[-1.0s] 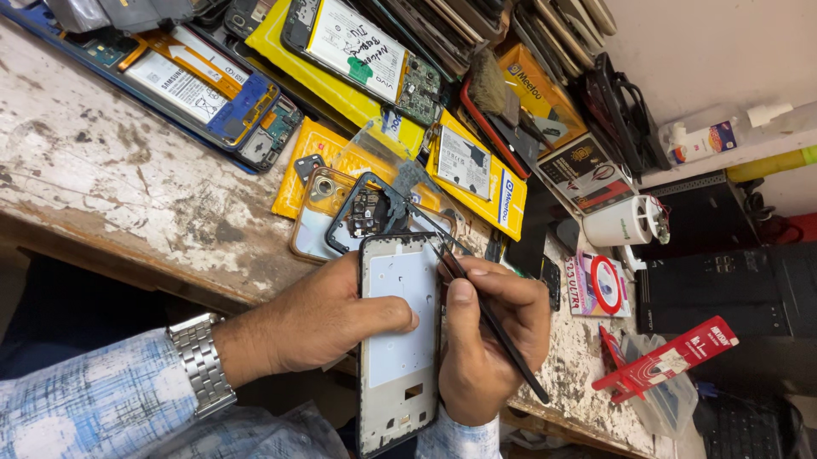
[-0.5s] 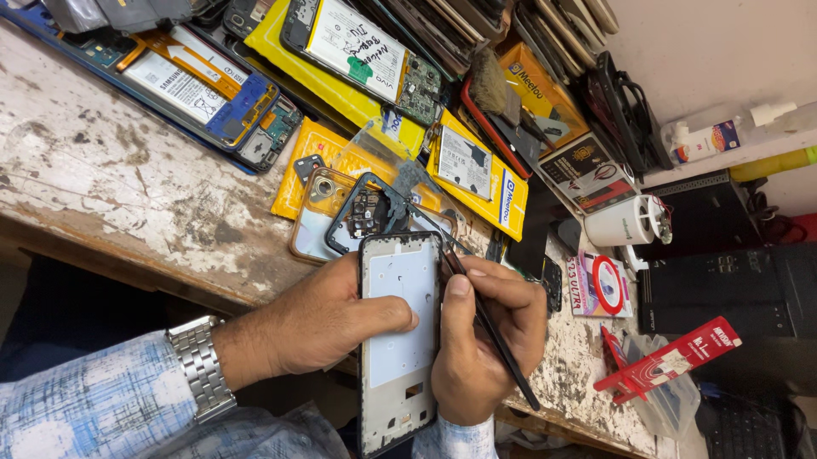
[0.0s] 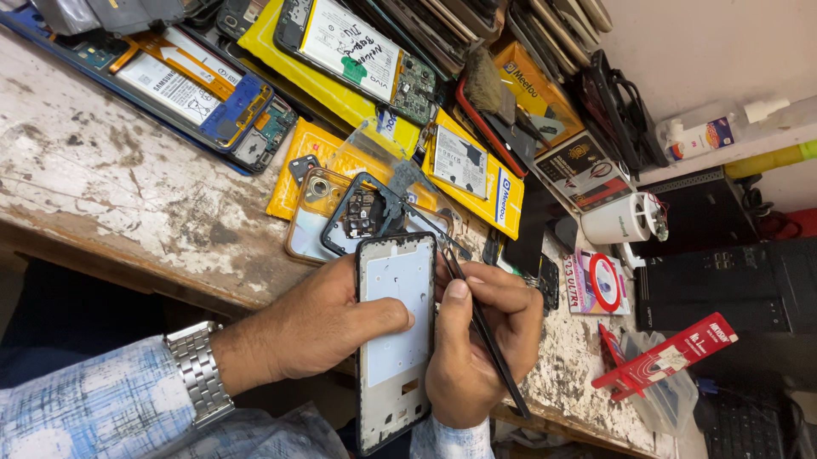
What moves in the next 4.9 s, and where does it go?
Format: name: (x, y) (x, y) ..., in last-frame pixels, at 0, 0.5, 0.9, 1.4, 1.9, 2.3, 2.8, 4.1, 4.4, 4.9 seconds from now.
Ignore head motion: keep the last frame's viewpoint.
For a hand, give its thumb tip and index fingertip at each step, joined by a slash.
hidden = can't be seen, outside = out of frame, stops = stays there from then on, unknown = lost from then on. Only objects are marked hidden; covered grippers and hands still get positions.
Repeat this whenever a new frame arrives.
thin black scraper tool: (486, 331) (490, 324) (492, 319) (493, 325) (492, 326) (489, 350) (481, 352) (485, 324) stops
left hand: (405, 315)/(421, 295) (402, 316)/(422, 297) (403, 316)/(425, 294) (403, 316)/(434, 287) (404, 317)/(432, 289) (406, 314)/(440, 283) (406, 310)/(435, 282) (402, 315)/(419, 298) stops
right hand: (461, 285)/(476, 286) (463, 279)/(478, 282) (467, 278)/(481, 281) (469, 280)/(484, 285) (469, 282)/(484, 287) (463, 306)/(484, 307) (453, 303)/(474, 307) (458, 279)/(474, 287) stops

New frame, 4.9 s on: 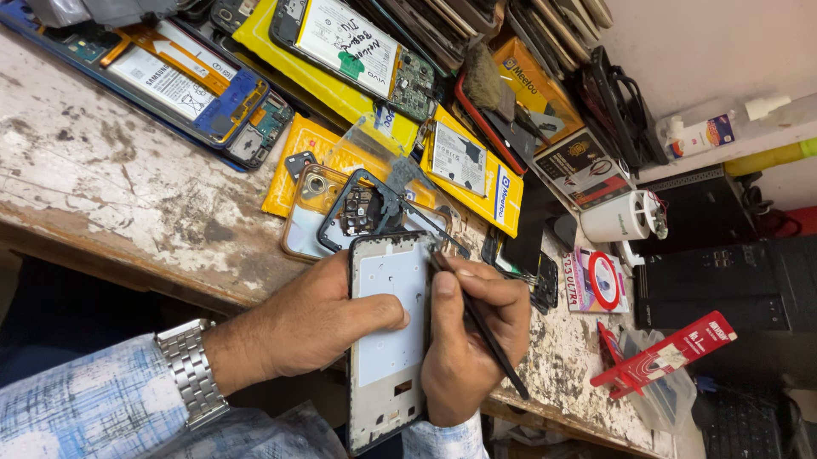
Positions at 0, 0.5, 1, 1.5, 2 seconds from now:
thin black scraper tool: (480, 321) (482, 333) (482, 328) (496, 304) (448, 297)
left hand: (397, 313)/(412, 297) (398, 315)/(415, 295) (400, 313)/(425, 284) (400, 308)/(429, 290) (399, 308)/(408, 291)
right hand: (449, 277)/(466, 283) (457, 283)/(475, 291) (455, 279)/(473, 285) (474, 252)/(466, 233) (435, 234)/(445, 240)

